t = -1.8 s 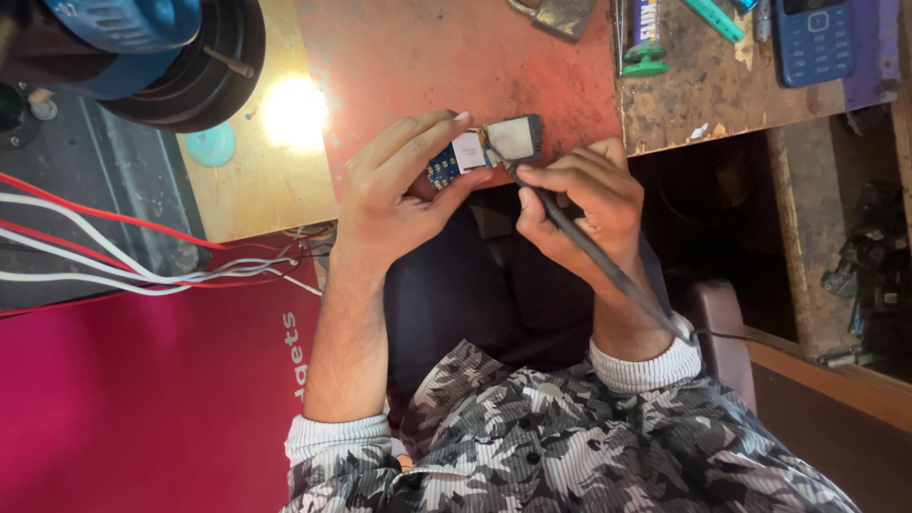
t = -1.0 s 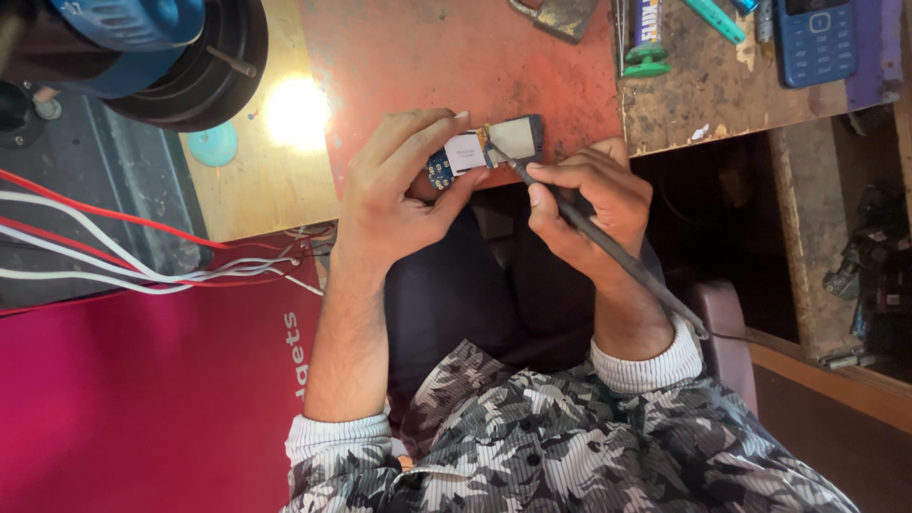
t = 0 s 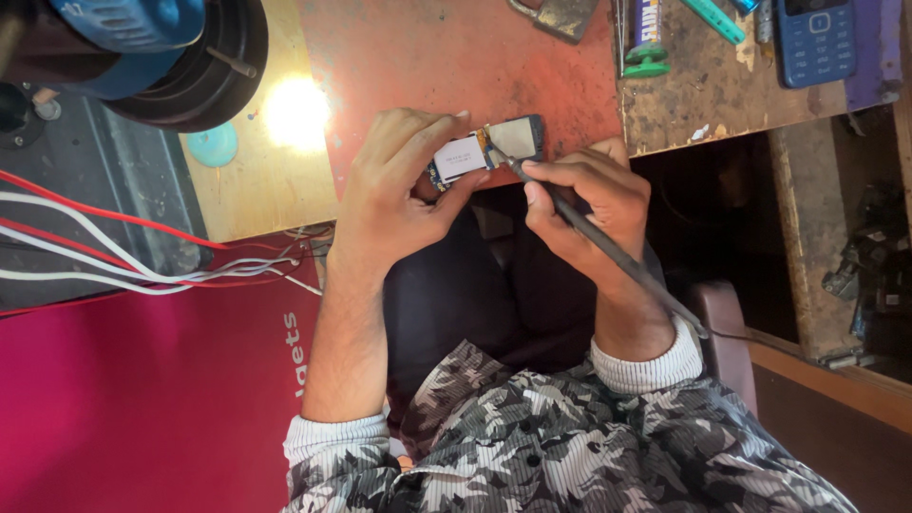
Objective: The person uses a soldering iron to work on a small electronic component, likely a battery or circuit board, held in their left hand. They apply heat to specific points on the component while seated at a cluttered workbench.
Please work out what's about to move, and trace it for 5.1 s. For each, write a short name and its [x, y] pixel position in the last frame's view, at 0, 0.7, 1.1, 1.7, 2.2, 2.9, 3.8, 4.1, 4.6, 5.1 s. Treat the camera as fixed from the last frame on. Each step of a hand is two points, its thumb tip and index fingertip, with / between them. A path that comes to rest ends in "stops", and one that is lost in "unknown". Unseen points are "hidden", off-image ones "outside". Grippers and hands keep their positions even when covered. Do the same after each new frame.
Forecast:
black soldering iron: [591, 234] [592, 229] [588, 232] [589, 234] [590, 234] [596, 233] [582, 223] [559, 216] [576, 232] [568, 230]
small white display module with flex cable: [460, 157] [460, 154] [462, 151] [460, 152] [461, 152] [460, 152] [450, 155] [453, 147] [455, 136] [459, 133]
blue phone circuit board: [487, 148] [485, 148] [484, 148] [485, 148] [485, 148] [487, 148] [481, 142] [483, 141] [481, 131] [483, 130]
left hand: [475, 177]/[460, 114] [479, 173]/[455, 103] [480, 172]/[455, 101] [479, 172]/[457, 103] [481, 171]/[457, 104] [477, 169]/[458, 102] [474, 171]/[451, 126] [478, 161]/[460, 118] [480, 154]/[460, 105] [486, 153]/[461, 104]
right hand: [529, 189]/[531, 168] [529, 182]/[531, 161] [522, 183]/[524, 161] [528, 186]/[534, 170] [527, 189]/[531, 170] [543, 191]/[547, 169] [533, 173]/[532, 150] [520, 171]/[517, 132] [528, 178]/[532, 158] [521, 177]/[528, 157]

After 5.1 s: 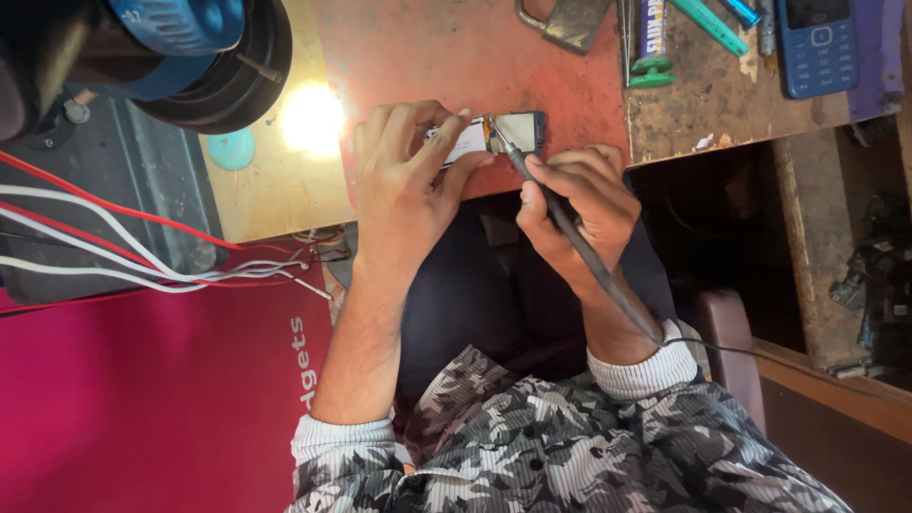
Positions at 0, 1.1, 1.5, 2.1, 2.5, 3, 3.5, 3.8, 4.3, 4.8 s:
black soldering iron: [571, 234] [565, 240] [566, 241] [571, 241] [570, 239] [566, 236] [566, 235] [567, 235] [593, 225] [619, 224]
right hand: [526, 181]/[533, 162] [518, 184]/[524, 160] [519, 183]/[525, 164] [522, 183]/[526, 165] [522, 183]/[526, 164] [520, 183]/[525, 160] [521, 183]/[526, 156] [519, 182]/[525, 158] [554, 177]/[559, 152] [574, 175]/[575, 158]

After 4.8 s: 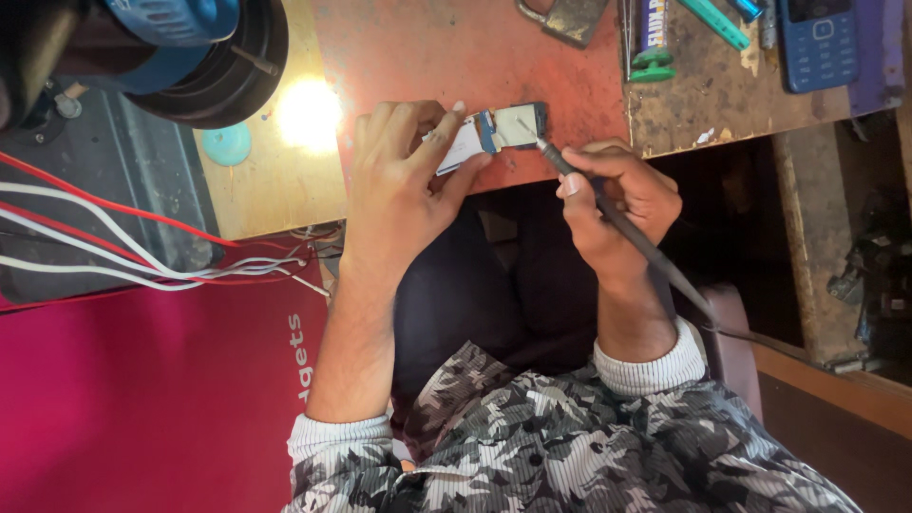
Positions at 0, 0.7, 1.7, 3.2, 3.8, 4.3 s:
black soldering iron: [617, 221] [612, 213] [623, 241] [628, 241] [621, 241] [620, 237]
small white display module with flex cable: [460, 145] [482, 165] [481, 182] stops
left hand: [483, 161]/[462, 108] [479, 163]/[475, 145] [513, 191]/[487, 165] [493, 204]/[471, 145] [492, 202]/[468, 136] [491, 200]/[462, 133]
right hand: [572, 172]/[573, 154] [569, 165]/[573, 144] [555, 207]/[559, 196] [561, 207]/[562, 195] [552, 202]/[556, 187] [558, 196]/[563, 182]

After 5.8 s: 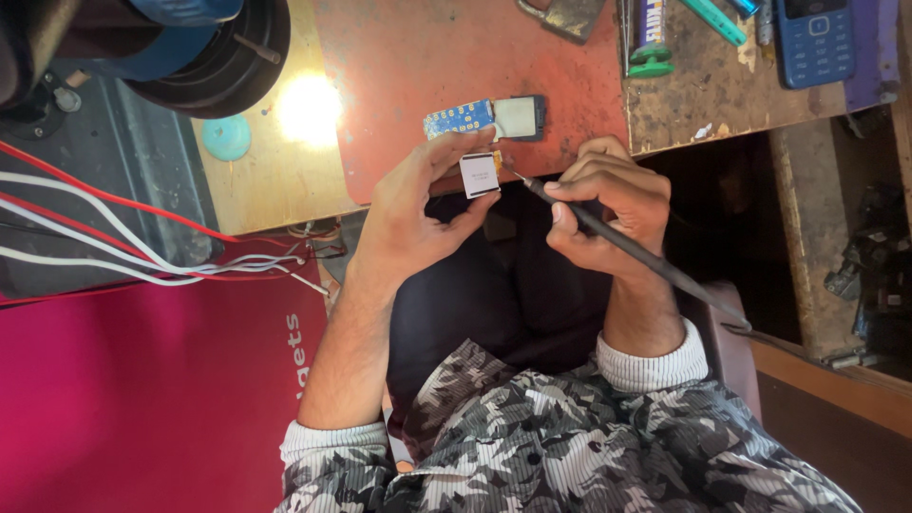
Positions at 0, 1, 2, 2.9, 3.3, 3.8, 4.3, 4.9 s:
black soldering iron: [621, 242] [610, 239] [623, 222] [624, 222] [624, 223] [610, 227] [617, 216] [601, 202]
small white display module with flex cable: [479, 174] [481, 175] [465, 153] [459, 120] [455, 124] [466, 157] [478, 148] [478, 157]
blue phone circuit board: [486, 120] [486, 120] [486, 120] [486, 120] [486, 120] [508, 139] [505, 135] [499, 151]
left hand: [491, 197]/[467, 130] [492, 199]/[471, 131] [478, 174]/[456, 117] [472, 146]/[439, 59] [470, 155]/[444, 66] [475, 179]/[470, 107] [488, 173]/[469, 99] [489, 181]/[474, 109]
right hand: [552, 202]/[558, 192] [547, 198]/[553, 184] [576, 181]/[575, 168] [570, 178]/[571, 166] [570, 179]/[569, 166] [557, 190]/[557, 176] [561, 170]/[566, 147] [549, 151]/[558, 131]

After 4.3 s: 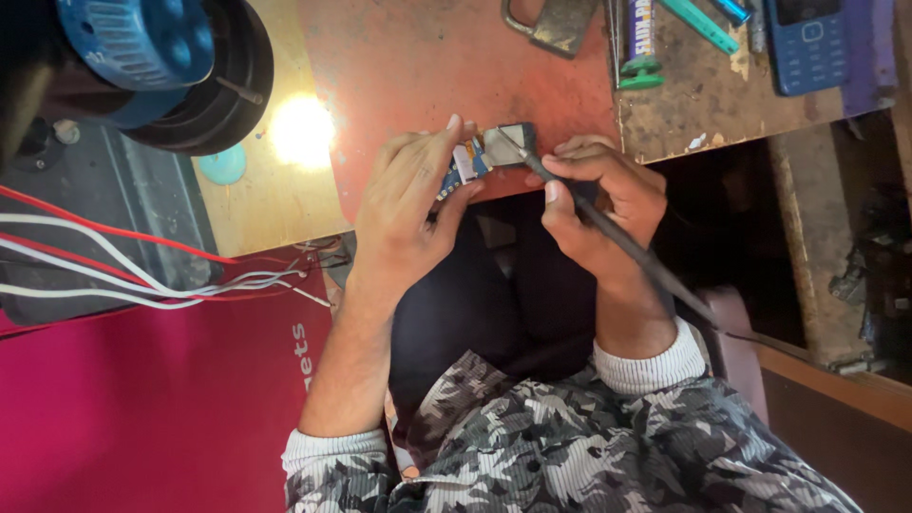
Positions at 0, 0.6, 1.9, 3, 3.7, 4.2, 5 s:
black soldering iron: [606, 227] [589, 212] [583, 219] [596, 239] stops
small white display module with flex cable: [466, 162] [466, 172] [468, 179] [469, 180] stops
blue phone circuit board: [483, 155] [478, 170] [479, 181] stops
left hand: [478, 185]/[454, 117] [478, 193]/[459, 125] [477, 196]/[459, 136] [482, 201]/[464, 133] stops
right hand: [550, 182]/[554, 159] [537, 163]/[545, 144] [530, 171]/[528, 148] [544, 199]/[541, 191] [545, 199]/[541, 193] [542, 202]/[538, 197] [535, 202]/[534, 194]

